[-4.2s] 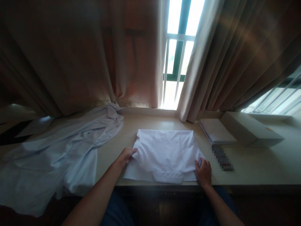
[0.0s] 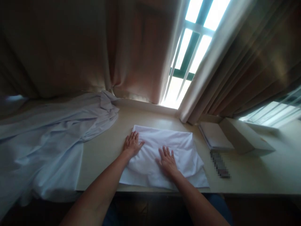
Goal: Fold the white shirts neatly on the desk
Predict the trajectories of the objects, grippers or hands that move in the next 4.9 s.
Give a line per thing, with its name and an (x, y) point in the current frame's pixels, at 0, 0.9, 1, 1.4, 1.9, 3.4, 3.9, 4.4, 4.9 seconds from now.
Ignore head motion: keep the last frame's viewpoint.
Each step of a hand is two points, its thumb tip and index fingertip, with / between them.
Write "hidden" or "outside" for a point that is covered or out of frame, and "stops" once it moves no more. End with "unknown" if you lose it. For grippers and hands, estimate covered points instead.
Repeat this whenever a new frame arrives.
folded white shirt: (162, 156) (158, 155) (157, 154) (166, 157) (165, 160) (158, 162) (162, 160) (165, 161) (165, 162)
left hand: (143, 142)/(138, 134) (166, 178)/(168, 162) (166, 179)/(168, 162) (163, 174)/(163, 160) (130, 161)/(128, 153) (121, 160)/(122, 161) (122, 161)/(120, 159) (122, 162)/(123, 156) (121, 161)/(123, 156)
right hand: (156, 159)/(160, 149) (180, 142)/(186, 137) (182, 142)/(188, 137) (186, 147)/(192, 141) (181, 154)/(185, 147) (136, 126)/(135, 125) (134, 151)/(132, 146) (132, 157)/(130, 153) (130, 161)/(127, 158)

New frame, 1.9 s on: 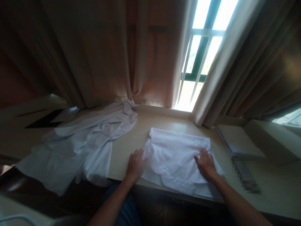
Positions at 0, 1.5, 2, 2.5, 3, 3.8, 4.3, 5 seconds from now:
folded white shirt: (178, 160) (171, 161) (175, 159) (177, 161) (177, 161) (177, 161) (175, 159) (173, 158)
left hand: (147, 158)/(145, 150) (139, 156)/(140, 157) (140, 157)/(138, 155) (139, 157)/(140, 152) (139, 156)/(140, 153) (143, 160)/(145, 156) (142, 166)/(141, 154) (146, 164)/(142, 154)
right hand: (195, 156)/(200, 149) (152, 127)/(150, 127) (149, 149)/(148, 144) (148, 155)/(147, 151) (146, 157)/(144, 155) (148, 157)/(144, 151) (145, 138)/(147, 131) (187, 164)/(190, 153)

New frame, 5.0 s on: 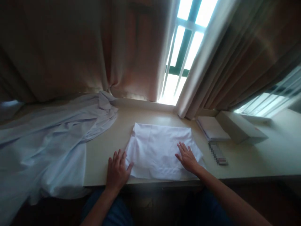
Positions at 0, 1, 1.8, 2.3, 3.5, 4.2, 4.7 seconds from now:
folded white shirt: (162, 151) (173, 151) (172, 148) (174, 148) stops
left hand: (134, 162)/(129, 152) (195, 130)/(198, 131) (195, 129)/(193, 130) (200, 150)/(201, 143) (164, 171)/(164, 172) stops
right hand: (175, 154)/(177, 144) (208, 156)/(206, 151) (206, 155)/(204, 156) (201, 155)/(201, 148) (185, 169)/(184, 169) (188, 169)/(187, 167) (187, 175)/(185, 171)

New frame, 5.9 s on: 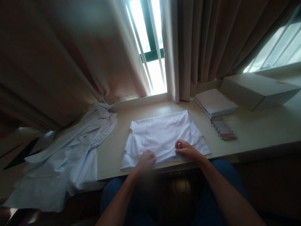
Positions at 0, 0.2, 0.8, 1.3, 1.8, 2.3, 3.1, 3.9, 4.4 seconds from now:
folded white shirt: (163, 138) (162, 138) (163, 138) (162, 138) (162, 139) (161, 140) (158, 147) (156, 150) (155, 147)
left hand: (157, 160)/(156, 161) (157, 159)/(156, 161) (156, 159)/(156, 161) (152, 159)/(154, 156) (168, 171)/(170, 156) (144, 177)/(148, 164) (135, 178)/(141, 166) (130, 183)/(138, 173) (130, 175)/(138, 170)
right hand: (178, 153)/(177, 149) (178, 154)/(176, 151) (178, 154)/(176, 151) (184, 149)/(184, 146) (179, 159)/(176, 148) (185, 168)/(179, 153) (187, 165)/(176, 158) (186, 167)/(179, 164) (180, 159)/(182, 161)

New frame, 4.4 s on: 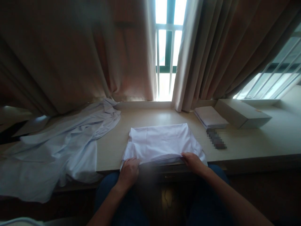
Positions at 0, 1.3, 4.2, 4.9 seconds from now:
folded white shirt: (161, 144) (162, 148) (160, 136) (160, 135)
left hand: (136, 167)/(142, 164) (133, 170)/(138, 166) (133, 130)/(131, 132) (130, 134)/(127, 135)
right hand: (182, 158)/(183, 160) (187, 164)/(181, 162) (192, 124)/(192, 129) (192, 131)/(191, 133)

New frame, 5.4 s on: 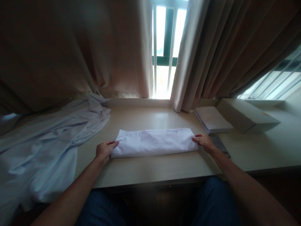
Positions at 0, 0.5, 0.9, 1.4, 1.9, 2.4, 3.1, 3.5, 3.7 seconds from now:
folded white shirt: (155, 143) (155, 143) (154, 141) (154, 140) (154, 141) (156, 144) (158, 151) stops

